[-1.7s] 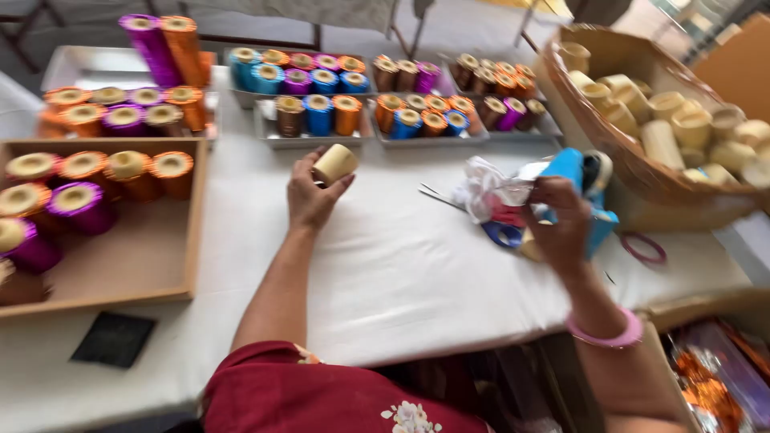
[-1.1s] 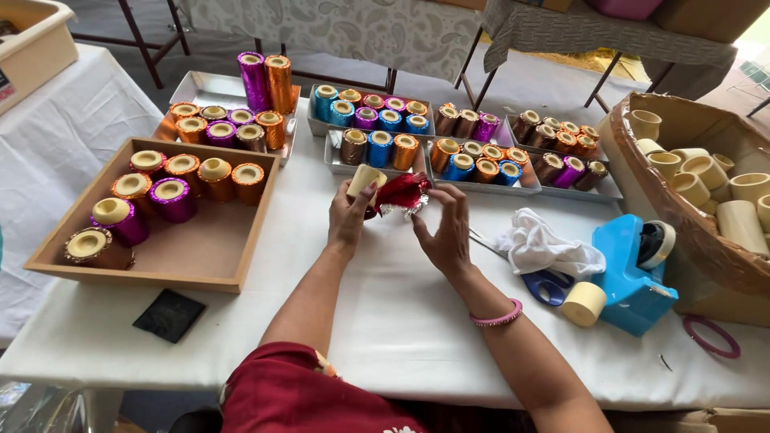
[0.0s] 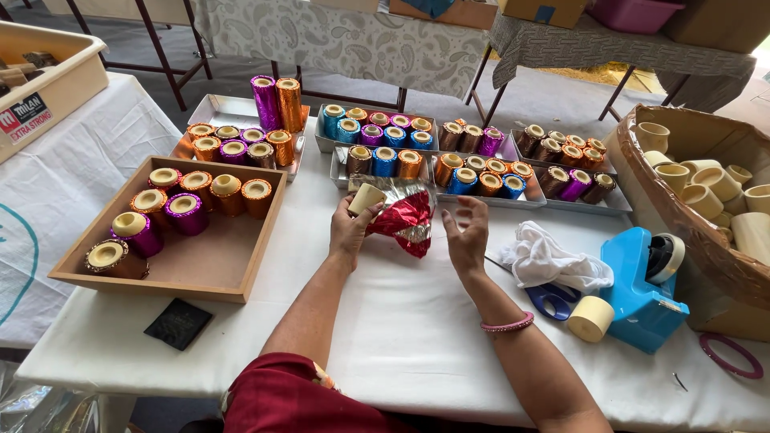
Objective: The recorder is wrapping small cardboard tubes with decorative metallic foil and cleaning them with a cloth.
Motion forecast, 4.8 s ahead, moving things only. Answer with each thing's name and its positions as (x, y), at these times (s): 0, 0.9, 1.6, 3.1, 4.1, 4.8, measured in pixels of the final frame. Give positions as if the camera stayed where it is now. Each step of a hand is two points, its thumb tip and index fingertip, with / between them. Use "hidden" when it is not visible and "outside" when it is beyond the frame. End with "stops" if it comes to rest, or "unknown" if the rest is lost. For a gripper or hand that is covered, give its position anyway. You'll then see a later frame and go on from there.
small cream cardboard tube: (366, 201) (388, 208) (391, 216) (410, 259) hidden hidden
red and silver metallic foil sheet: (404, 216) (397, 231) (400, 235) (411, 233) (420, 230) (412, 228)
left hand: (380, 206)/(364, 196) (394, 211)/(386, 200) (402, 223)/(383, 210) (394, 278)/(404, 226) (417, 254)/(410, 237) (417, 240)/(407, 236)
right hand: (443, 212)/(459, 199) (400, 255)/(400, 244) (414, 252)/(419, 225) (412, 275)/(409, 246) (439, 266)/(445, 245) (419, 256)/(426, 243)

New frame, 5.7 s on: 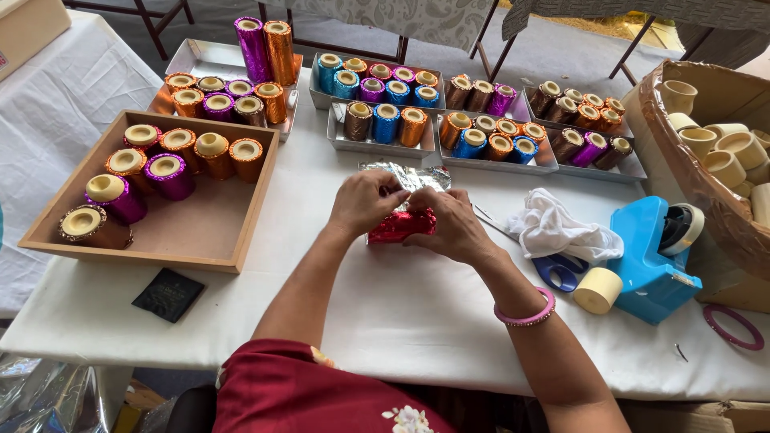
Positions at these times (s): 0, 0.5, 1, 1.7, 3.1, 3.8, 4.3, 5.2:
red and silver metallic foil sheet: (404, 210) (408, 206) (414, 210) (414, 220) (422, 224) (413, 228) (418, 228) (417, 203)
left hand: (405, 193)/(398, 192) (407, 246)/(405, 205) (406, 240)/(407, 212) (410, 234)/(399, 198) (406, 250)/(404, 209) (411, 241)/(400, 208) (407, 237)/(406, 219) (407, 195)/(407, 187)
right hand: (407, 248)/(411, 208) (408, 231)/(418, 178) (419, 218)/(427, 198) (423, 239)/(414, 217) (460, 219)/(458, 207) (427, 252)/(423, 220) (418, 242)/(422, 214) (411, 229)/(416, 189)

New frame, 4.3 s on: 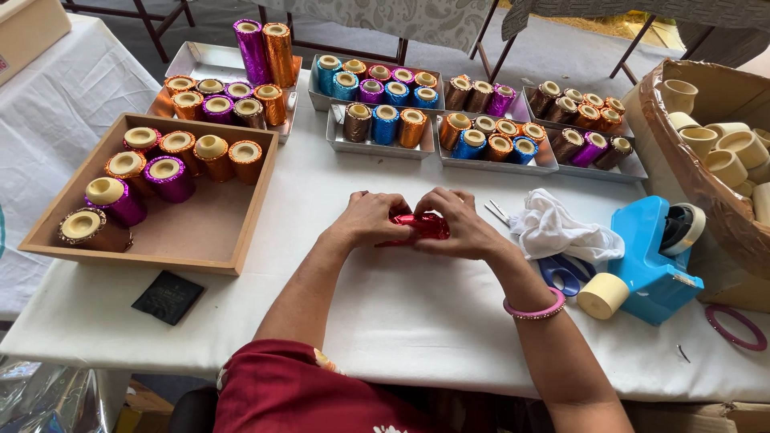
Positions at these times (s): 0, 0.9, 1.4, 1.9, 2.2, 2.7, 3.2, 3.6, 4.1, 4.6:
red and silver metallic foil sheet: (417, 227) (416, 203) (413, 209) (422, 199) (420, 198) (424, 204) (407, 210) (411, 204) (411, 198) (423, 191)
left hand: (407, 237)/(405, 218) (406, 195)/(406, 187) (397, 220)/(400, 200) (408, 213)/(401, 198) (401, 211)/(397, 196) (402, 217)/(400, 201) (400, 219)/(400, 207) (399, 208)/(400, 199) (404, 215)/(399, 199) (400, 203)/(405, 192)
right hand: (417, 242)/(421, 214) (410, 229)/(415, 189) (423, 225)/(424, 195) (466, 181)/(472, 182) (466, 188)/(474, 171) (484, 174)/(500, 161) (420, 216)/(416, 210) (417, 224)/(414, 201) (420, 215)/(416, 194) (434, 212)/(429, 198)

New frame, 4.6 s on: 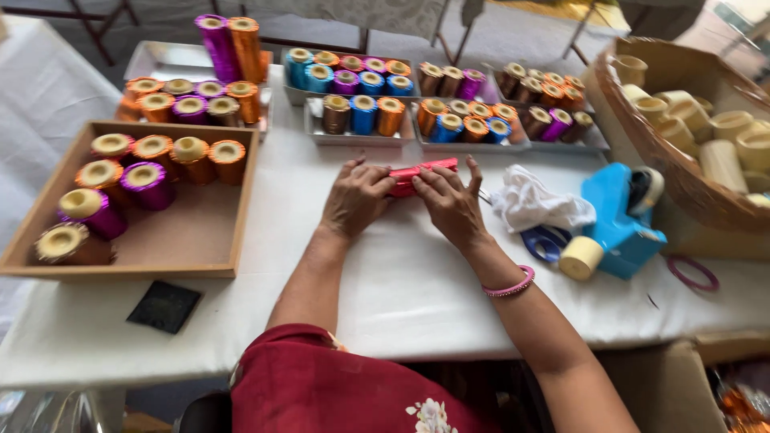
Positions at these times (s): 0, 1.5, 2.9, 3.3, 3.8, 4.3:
red and silver metallic foil sheet: (409, 178) (416, 175) (401, 177) (399, 186) (389, 166) (389, 185)
left hand: (387, 192)/(392, 180) (395, 204)/(394, 184) (390, 201)/(387, 171) (398, 204)/(396, 163) (399, 175)/(349, 142) (380, 201)/(379, 161)
right hand: (421, 197)/(415, 184) (665, 241)/(656, 243) (396, 181)/(414, 153) (401, 200)/(399, 148) (383, 182)/(414, 147) (396, 188)/(410, 148)

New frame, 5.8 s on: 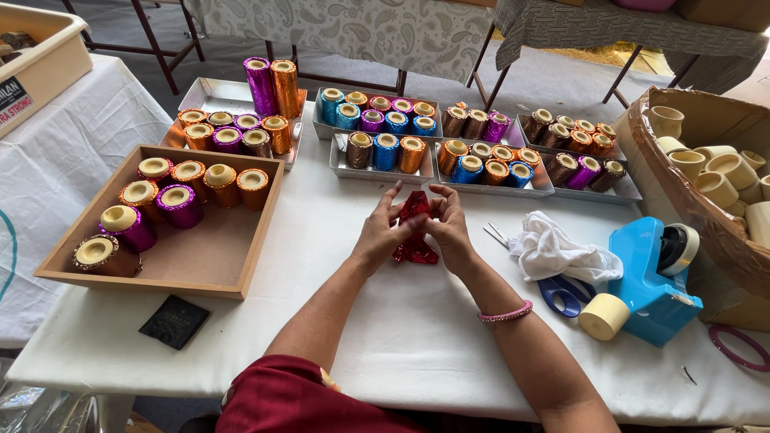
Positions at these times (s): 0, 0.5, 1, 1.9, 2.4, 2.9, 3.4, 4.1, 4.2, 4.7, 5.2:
left hand: (421, 218)/(395, 183) (406, 218)/(395, 189) (407, 217)/(401, 209) (410, 236)/(412, 218) (412, 233)/(409, 217) (416, 235)/(410, 220) (421, 238)/(420, 222) (423, 238)/(423, 220) (421, 237)/(419, 219) (420, 237)/(415, 218) (418, 233)/(414, 199)
right hand: (420, 219)/(432, 187) (427, 211)/(421, 193) (419, 216)/(415, 211) (418, 211)/(413, 207) (419, 223)/(415, 205) (415, 216)/(415, 208) (425, 205)/(421, 207) (423, 209)/(421, 208) (422, 212)/(418, 206) (425, 217)/(420, 209) (422, 230)/(414, 216)

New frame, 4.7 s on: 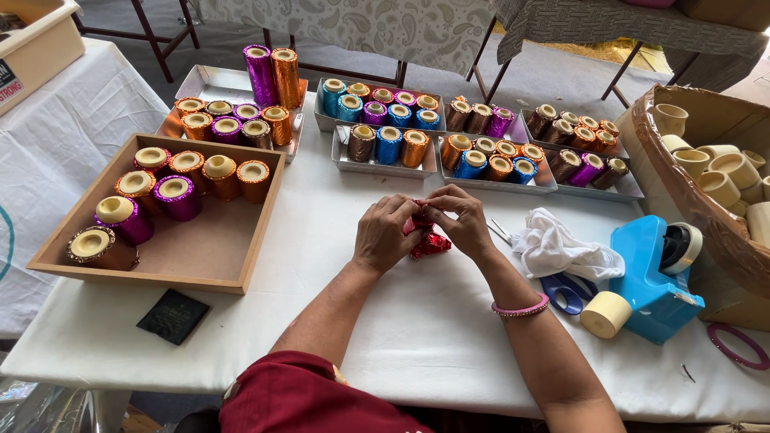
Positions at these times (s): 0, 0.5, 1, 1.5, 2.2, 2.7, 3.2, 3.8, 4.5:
left hand: (421, 230)/(417, 211) (419, 227)/(416, 191) (421, 227)/(424, 205) (423, 227)/(424, 205) (426, 228)/(424, 215) (426, 225)/(430, 212) (431, 230)/(428, 218) stops
right hand: (426, 211)/(422, 202) (423, 224)/(416, 209) (426, 225)/(428, 215) (427, 226)/(430, 217) (423, 227)/(435, 186) (426, 225)/(433, 200) (663, 252)/(690, 247) (699, 280)/(688, 288) (710, 301)/(706, 303)

